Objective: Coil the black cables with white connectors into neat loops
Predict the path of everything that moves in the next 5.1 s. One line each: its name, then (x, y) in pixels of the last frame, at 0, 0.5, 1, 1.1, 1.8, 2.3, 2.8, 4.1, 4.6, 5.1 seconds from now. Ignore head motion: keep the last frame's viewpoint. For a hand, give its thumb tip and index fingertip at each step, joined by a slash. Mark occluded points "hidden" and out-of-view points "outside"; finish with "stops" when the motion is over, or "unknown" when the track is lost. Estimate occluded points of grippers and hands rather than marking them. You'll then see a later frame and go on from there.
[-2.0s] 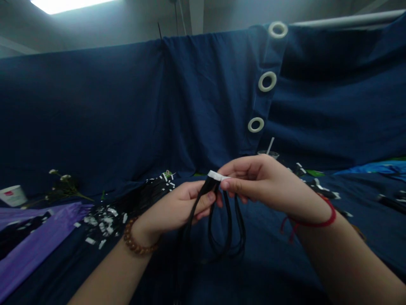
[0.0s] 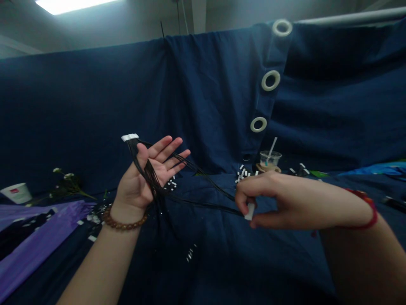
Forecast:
black cable harness with white connectors: (160, 191) (173, 199) (211, 218) (211, 219) (221, 218) (229, 213) (221, 272) (209, 263) (208, 256) (208, 257)
left hand: (138, 139)/(171, 136) (193, 174)/(200, 183) (238, 228)/(217, 250) (238, 232)/(213, 251) (238, 217)/(231, 248) (232, 265)/(238, 300) unknown
right hand: (254, 222)/(246, 220) (240, 198)/(230, 190) (225, 191)/(215, 187) (225, 194)/(214, 187) (230, 192)/(232, 194) (230, 175)/(231, 179) (208, 229)/(211, 237) (205, 239)/(204, 229) (220, 230)/(217, 230) (226, 253)/(227, 262)

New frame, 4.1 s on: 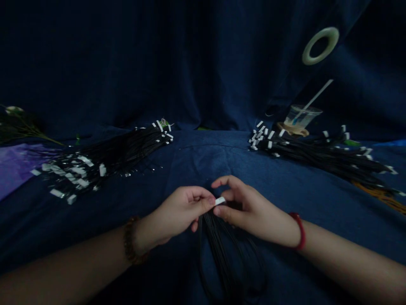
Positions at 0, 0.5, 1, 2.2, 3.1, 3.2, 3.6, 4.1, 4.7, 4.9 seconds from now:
black cable harness with white connectors: (221, 241) (217, 230) (217, 229) (228, 242) (236, 247) (237, 248) (247, 245) (257, 227) (248, 237) (245, 230)
left hand: (218, 200)/(217, 208) (212, 188)/(212, 198) (212, 191)/(211, 199) (219, 203)/(215, 197) (222, 212)/(214, 203) (222, 212)/(214, 205) (232, 294)/(227, 263) (250, 179)/(245, 194) (233, 228)/(215, 223) (233, 217)/(218, 230)
right hand: (217, 211)/(213, 195) (235, 199)/(228, 196) (242, 226)/(240, 234) (222, 202)/(222, 202) (220, 211)/(218, 215) (221, 215)/(222, 216) (227, 193)/(237, 204) (233, 214)/(242, 213) (227, 206)/(246, 216) (227, 208)/(242, 214)

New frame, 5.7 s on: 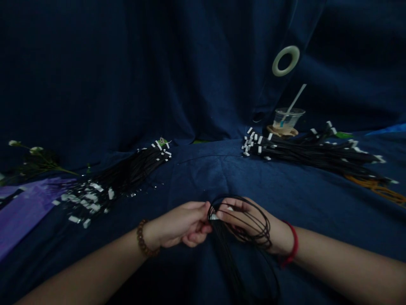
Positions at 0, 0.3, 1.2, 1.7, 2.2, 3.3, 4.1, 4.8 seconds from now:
black cable harness with white connectors: (227, 233) (224, 232) (216, 226) (216, 228) (215, 225) (210, 218) (211, 215) (217, 232)
left hand: (215, 205)/(213, 217) (217, 219)/(215, 221) (219, 218)/(213, 223) (219, 222)/(217, 225) (217, 214)/(217, 217) (215, 203)/(220, 200) (216, 203)/(219, 197) (214, 211)/(218, 202)
right hand: (215, 215)/(224, 216) (212, 214)/(222, 213) (215, 231)/(222, 222) (209, 214)/(223, 221) (222, 218)/(226, 221) (247, 234)/(225, 232) (241, 222)/(234, 230) outside

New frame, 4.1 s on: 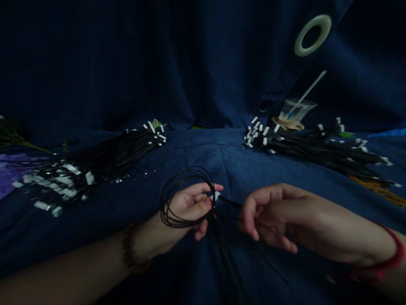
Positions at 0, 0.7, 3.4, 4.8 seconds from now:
black cable harness with white connectors: (212, 212) (217, 232) (201, 199) (201, 206)
left hand: (217, 197)/(219, 190) (217, 207)/(221, 196) (198, 181)/(202, 173) (202, 181)/(206, 175)

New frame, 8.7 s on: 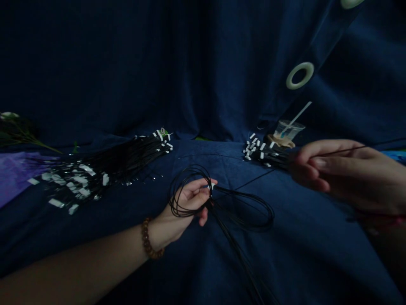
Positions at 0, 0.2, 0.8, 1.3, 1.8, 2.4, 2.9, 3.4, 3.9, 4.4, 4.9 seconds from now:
left hand: (214, 191)/(216, 184) (214, 191)/(216, 184) (214, 196)/(218, 186) (215, 197)/(218, 187) (219, 202)/(221, 191) (219, 196)/(220, 188) (212, 191)/(215, 182) (216, 195)/(218, 184) (216, 193)/(216, 185) (215, 192)/(217, 186) (217, 197)/(219, 187)
right hand: (309, 160)/(292, 165) (370, 113)/(313, 144) (233, 207)/(235, 211) (233, 207)/(238, 214) (231, 208)/(237, 215) (232, 204)/(231, 205) (271, 256)/(274, 286) (221, 212)/(216, 226) (252, 195)/(241, 203) unknown

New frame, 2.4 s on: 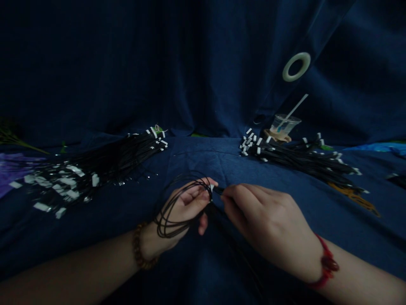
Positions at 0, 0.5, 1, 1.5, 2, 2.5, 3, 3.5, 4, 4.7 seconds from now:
black cable harness with white connectors: (209, 208) (209, 203) (208, 207) (210, 206) (212, 203) (209, 207) (211, 211) (212, 216) (213, 205) (211, 210)
left hand: (215, 194)/(216, 185) (208, 189)/(211, 179) (212, 193)/(214, 182) (212, 191)/(212, 183) (211, 190)/(213, 183) (212, 195)/(215, 185) (215, 199)/(216, 188) (222, 200)/(221, 195) (212, 190)/(214, 181) (218, 195)/(216, 187)
right hand: (228, 202)/(227, 203) (270, 255)/(273, 285) (217, 210)/(212, 225) (249, 192)/(237, 201) unknown

